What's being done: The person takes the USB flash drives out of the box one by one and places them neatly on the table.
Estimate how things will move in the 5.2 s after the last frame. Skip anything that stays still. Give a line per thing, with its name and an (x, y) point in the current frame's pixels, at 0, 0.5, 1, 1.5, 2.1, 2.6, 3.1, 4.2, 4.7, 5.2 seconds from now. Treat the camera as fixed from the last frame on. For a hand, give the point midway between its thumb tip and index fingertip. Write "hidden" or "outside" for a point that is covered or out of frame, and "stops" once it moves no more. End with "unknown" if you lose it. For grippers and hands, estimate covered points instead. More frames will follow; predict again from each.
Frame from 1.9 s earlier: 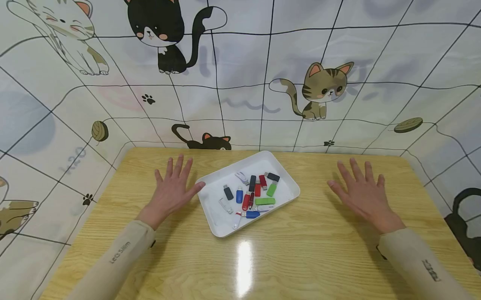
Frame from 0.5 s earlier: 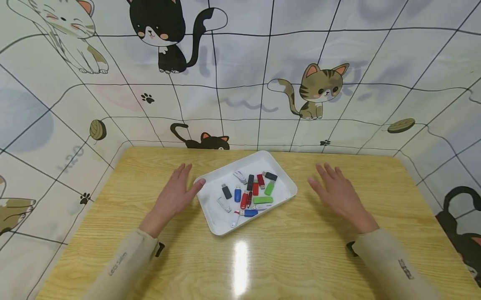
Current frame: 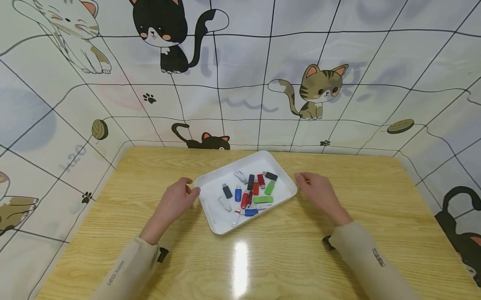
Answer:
white plastic tray: (246, 192) (246, 192) (251, 191) (259, 191) (268, 195) stops
black USB drive with silver plug: (271, 176) (271, 176) (271, 176) (271, 176) (271, 176) (271, 176) (271, 176) hidden hidden (311, 183)
left hand: (198, 185) (200, 189) (204, 187) (215, 184) (224, 184) (224, 185) (221, 175) (224, 179) stops
right hand: (300, 176) (294, 181) (300, 188) (310, 201) (320, 210) (321, 209) (319, 188) (300, 196) (298, 194) (311, 185)

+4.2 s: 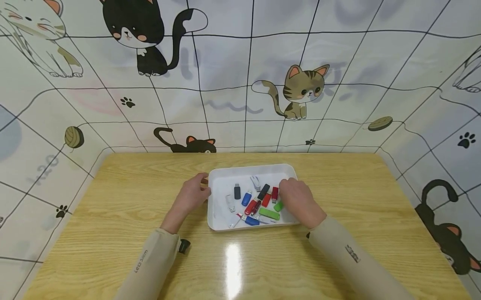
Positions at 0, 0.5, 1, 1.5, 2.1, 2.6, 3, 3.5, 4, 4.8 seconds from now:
black USB drive with silver plug: hidden hidden (298, 184) (321, 185) (327, 192) stops
right hand: (287, 196) (285, 195) (298, 185) (320, 186) (328, 192) (330, 194) (330, 188) (296, 189) (272, 196) (263, 189)

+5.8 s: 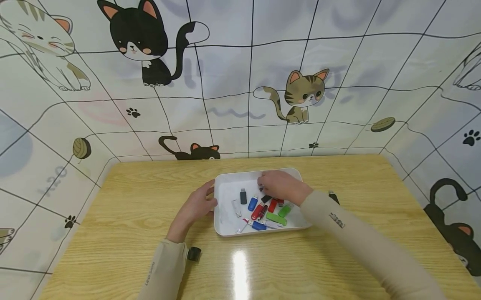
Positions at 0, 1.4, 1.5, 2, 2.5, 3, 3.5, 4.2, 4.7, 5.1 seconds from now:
white and silver USB drive: (262, 187) (271, 180) (274, 177) (304, 171) (336, 179) (352, 190) (351, 193) (347, 198) stops
right hand: (265, 191) (275, 184) (277, 181) (306, 174) (338, 182) (354, 191) (353, 194) (350, 198) (349, 191) (329, 180)

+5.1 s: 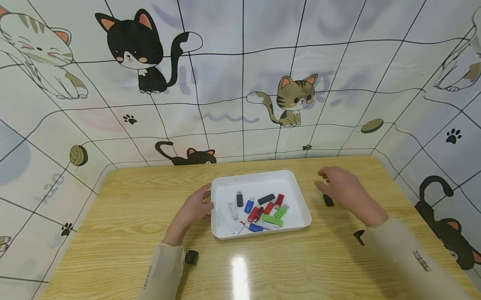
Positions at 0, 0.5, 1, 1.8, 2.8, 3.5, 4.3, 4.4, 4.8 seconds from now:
long black capped USB drive: (266, 199) (266, 199) (266, 199) (263, 200) (262, 197) (270, 188) (305, 181) (311, 181) (332, 183)
right hand: (322, 180) (290, 179) (266, 192) (262, 202) (263, 201) (271, 192) (305, 181) (311, 181) (332, 182)

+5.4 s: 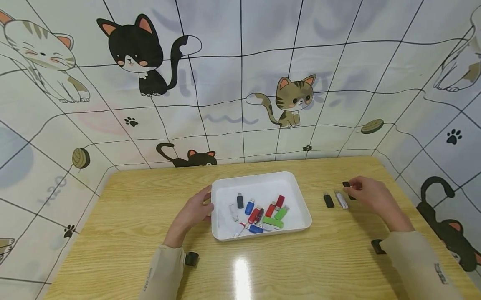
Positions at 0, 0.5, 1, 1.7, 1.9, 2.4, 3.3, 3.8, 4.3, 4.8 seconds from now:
right hand: (351, 187) (357, 189) (357, 196) (356, 196) (356, 195) (347, 179) (301, 186) (283, 199) (278, 210) (279, 211)

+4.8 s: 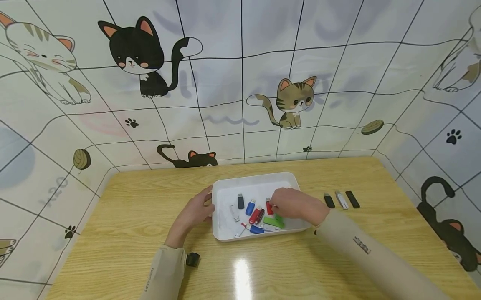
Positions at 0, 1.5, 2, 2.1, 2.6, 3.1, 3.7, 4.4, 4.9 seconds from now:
bright red USB drive: (269, 208) (267, 201) (266, 198) (267, 195) (279, 185) (301, 186) (322, 189) (356, 192) (363, 195)
right hand: (279, 212) (266, 200) (268, 198) (269, 196) (280, 187) (300, 182) (321, 184) (354, 185) (363, 190)

